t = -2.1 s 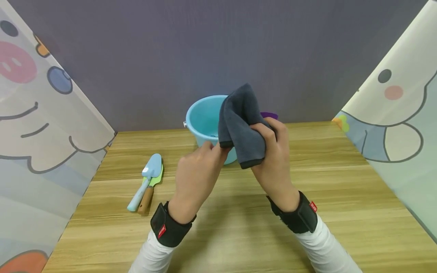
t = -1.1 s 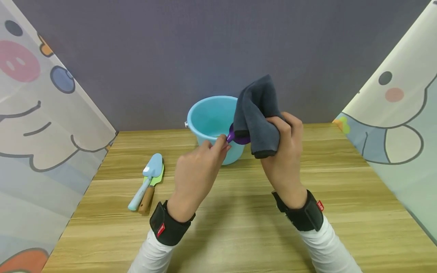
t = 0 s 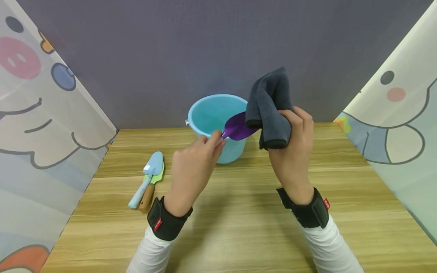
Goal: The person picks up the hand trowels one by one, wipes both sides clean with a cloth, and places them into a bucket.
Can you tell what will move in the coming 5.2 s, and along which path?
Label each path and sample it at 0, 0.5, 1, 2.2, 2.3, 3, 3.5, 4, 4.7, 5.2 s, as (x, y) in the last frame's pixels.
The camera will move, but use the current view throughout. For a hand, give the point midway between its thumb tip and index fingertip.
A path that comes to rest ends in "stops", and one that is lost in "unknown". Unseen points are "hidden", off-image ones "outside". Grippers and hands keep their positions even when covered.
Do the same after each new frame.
dark gray cloth: (270, 108) (271, 107) (282, 105) (223, 144) (222, 143) (225, 145) (229, 143) (232, 140) (234, 139) (236, 138)
purple trowel with pink handle: (229, 133) (220, 128) (221, 127) (248, 120) (249, 121) (259, 126) (262, 126) (265, 124) stops
left hand: (221, 139) (209, 134) (207, 137) (206, 148) (206, 150) (209, 154) (209, 153) (214, 149) (213, 146) (216, 146)
right hand: (278, 118) (280, 117) (289, 115) (230, 148) (228, 149) (228, 150) (233, 149) (237, 147) stops

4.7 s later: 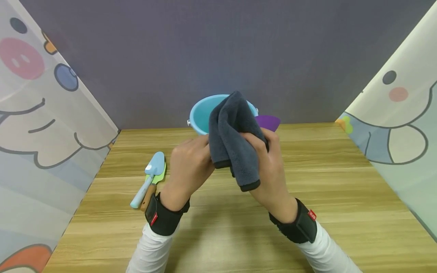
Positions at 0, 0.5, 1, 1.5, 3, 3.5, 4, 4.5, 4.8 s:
dark gray cloth: (236, 139) (238, 138) (241, 136) (243, 135) (263, 123) (269, 118) (267, 118) (274, 117) (279, 114)
purple trowel with pink handle: (266, 123) (269, 122) (270, 121) (271, 121) (233, 141) stops
left hand: (215, 146) (217, 146) (216, 147) (219, 146) (224, 141) stops
right hand: (239, 146) (240, 147) (243, 146) (244, 144) (261, 132) (266, 129) (262, 127) (271, 124) (274, 121)

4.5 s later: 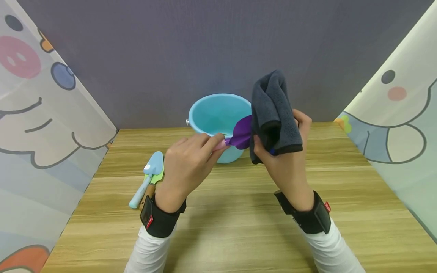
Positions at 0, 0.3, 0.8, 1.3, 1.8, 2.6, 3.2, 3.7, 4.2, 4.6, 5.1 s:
dark gray cloth: (274, 116) (279, 114) (278, 113) (279, 113) (288, 111) (297, 108) (295, 116) (246, 135) (242, 137) (246, 136) (247, 135)
purple trowel with pink handle: (235, 139) (235, 138) (235, 138) (235, 138) (235, 138) (234, 137) (234, 138) (219, 144) (269, 122) (273, 122) (273, 122)
right hand: (271, 124) (274, 121) (269, 122) (272, 121) (282, 117) (292, 115) (287, 122) (247, 145) stops

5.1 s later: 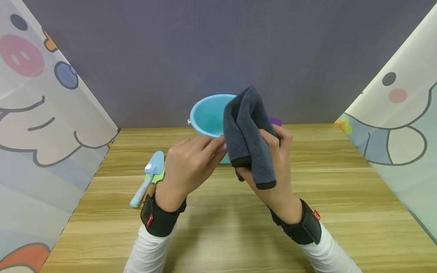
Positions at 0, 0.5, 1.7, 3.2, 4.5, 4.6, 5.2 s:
dark gray cloth: (249, 135) (252, 133) (256, 131) (265, 126) (282, 119) (284, 118) (289, 114)
purple trowel with pink handle: (275, 122) (229, 144) (232, 144) (235, 143) stops
right hand: (246, 146) (249, 144) (254, 140) (260, 133) (276, 123) (277, 122) (282, 117)

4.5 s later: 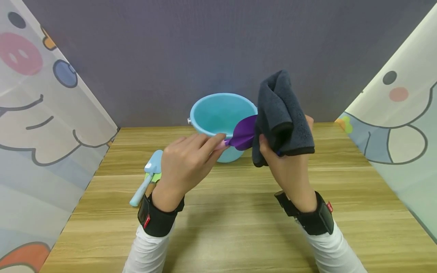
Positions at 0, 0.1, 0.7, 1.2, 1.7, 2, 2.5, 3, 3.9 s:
dark gray cloth: (282, 118) (284, 117) (289, 113) (292, 112) (296, 111) (298, 110) (302, 107) (302, 108) (298, 110)
purple trowel with pink handle: (236, 140) (236, 139) (235, 139) (234, 138) (235, 138) (237, 137) (232, 132) (218, 124) hidden
left hand: (224, 140) (224, 140) (223, 140) (222, 139) (223, 139) (225, 141) (218, 139) (202, 130) (221, 125)
right hand: (276, 121) (278, 121) (283, 116) (285, 116) (289, 114) (291, 112) (299, 110) (297, 111) (293, 115)

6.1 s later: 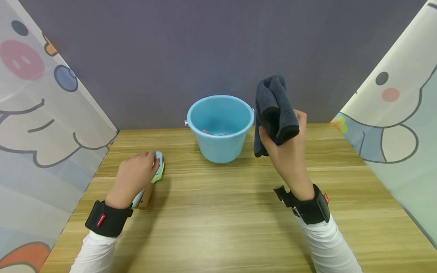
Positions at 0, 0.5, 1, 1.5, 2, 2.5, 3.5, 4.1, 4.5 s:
dark gray cloth: (275, 114) (271, 115) (271, 115) (271, 116) (270, 115) (273, 114) (254, 107) (246, 109) (237, 112)
light blue trowel: (157, 162) (149, 174) (148, 176) (151, 162) (165, 143) (199, 130) (227, 124) (226, 130) hidden
left hand: (148, 165) (138, 187) (137, 191) (141, 173) (154, 158) (188, 140) (218, 136) (220, 139) (220, 144)
right hand: (270, 118) (267, 121) (266, 120) (267, 120) (265, 121) (267, 121) (251, 115) (247, 118) (240, 119)

